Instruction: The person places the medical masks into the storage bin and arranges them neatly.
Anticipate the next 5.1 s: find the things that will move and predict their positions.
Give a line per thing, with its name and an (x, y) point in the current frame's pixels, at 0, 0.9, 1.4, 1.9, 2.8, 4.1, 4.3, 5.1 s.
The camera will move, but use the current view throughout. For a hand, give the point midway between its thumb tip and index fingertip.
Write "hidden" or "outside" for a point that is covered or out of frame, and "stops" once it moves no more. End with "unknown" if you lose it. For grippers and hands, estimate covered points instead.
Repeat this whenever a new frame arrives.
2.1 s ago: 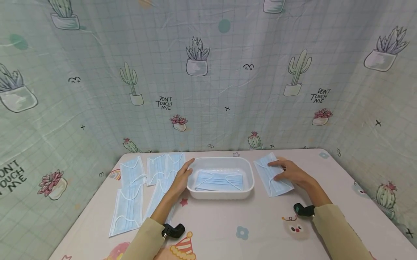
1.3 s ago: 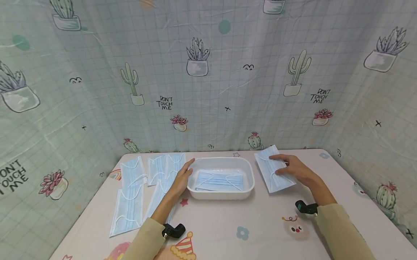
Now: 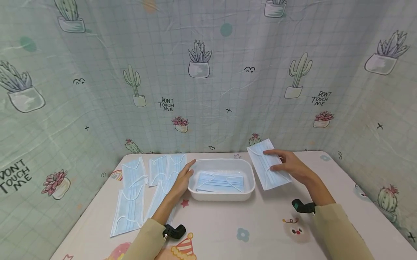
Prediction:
blue medical mask: (268, 165) (256, 158) (241, 157) (229, 163) (220, 178) (220, 182) stops
right hand: (266, 162) (253, 155) (239, 154) (226, 161) (217, 176) (217, 165) (223, 156) (239, 160)

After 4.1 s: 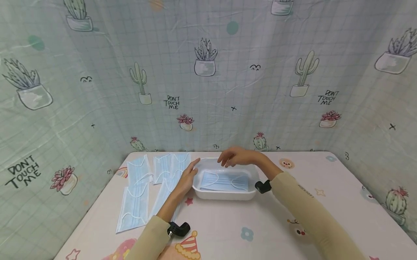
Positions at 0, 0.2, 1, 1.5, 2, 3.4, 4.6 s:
left hand: (197, 164) (197, 164) (197, 164) (197, 164) (197, 163) (131, 159) (125, 172)
right hand: (222, 164) (228, 155) (244, 159) stops

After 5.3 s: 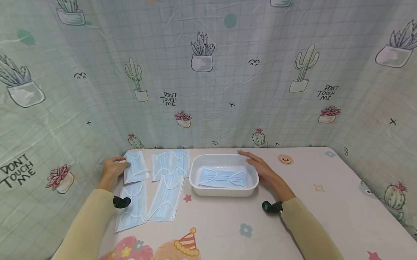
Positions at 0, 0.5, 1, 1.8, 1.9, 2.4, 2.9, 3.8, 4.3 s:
blue medical mask: (136, 166) (135, 165) (134, 164) (136, 156) (138, 154) (150, 152) (163, 149) (194, 152) (212, 156)
left hand: (124, 163) (125, 164) (125, 161) (130, 151) (132, 150) (144, 146) (158, 144) (191, 147) (209, 151)

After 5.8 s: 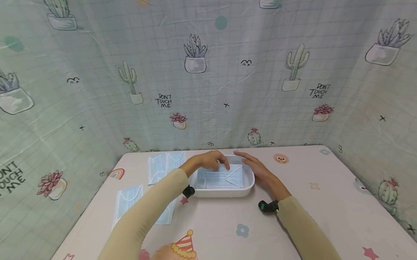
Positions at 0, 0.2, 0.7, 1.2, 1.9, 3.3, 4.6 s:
left hand: (220, 170) (219, 169) (220, 169) (223, 167) (199, 144) (148, 164) (144, 168)

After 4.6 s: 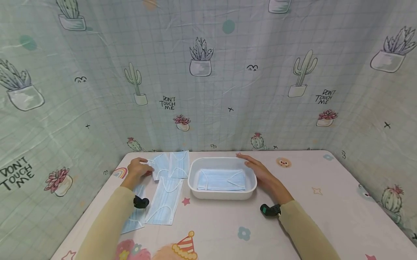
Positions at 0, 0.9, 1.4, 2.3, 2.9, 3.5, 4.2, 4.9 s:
blue medical mask: (159, 167) (158, 169) (153, 170) (151, 159) (162, 154) (176, 152) (194, 152) (209, 159)
left hand: (147, 167) (150, 165) (148, 167) (144, 158) (156, 153) (170, 150) (187, 150) (204, 155)

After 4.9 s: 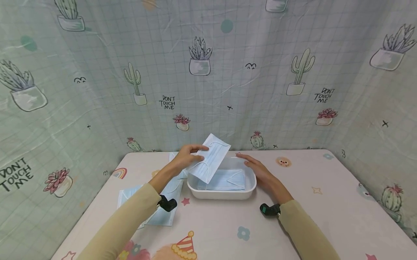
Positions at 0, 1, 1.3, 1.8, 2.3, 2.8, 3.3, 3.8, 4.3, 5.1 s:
blue medical mask: (208, 158) (221, 173) (222, 176) (222, 177) stops
left hand: (204, 154) (219, 169) (221, 172) (221, 170) (219, 169) (218, 168) (196, 148) (173, 152) (170, 163) (168, 163)

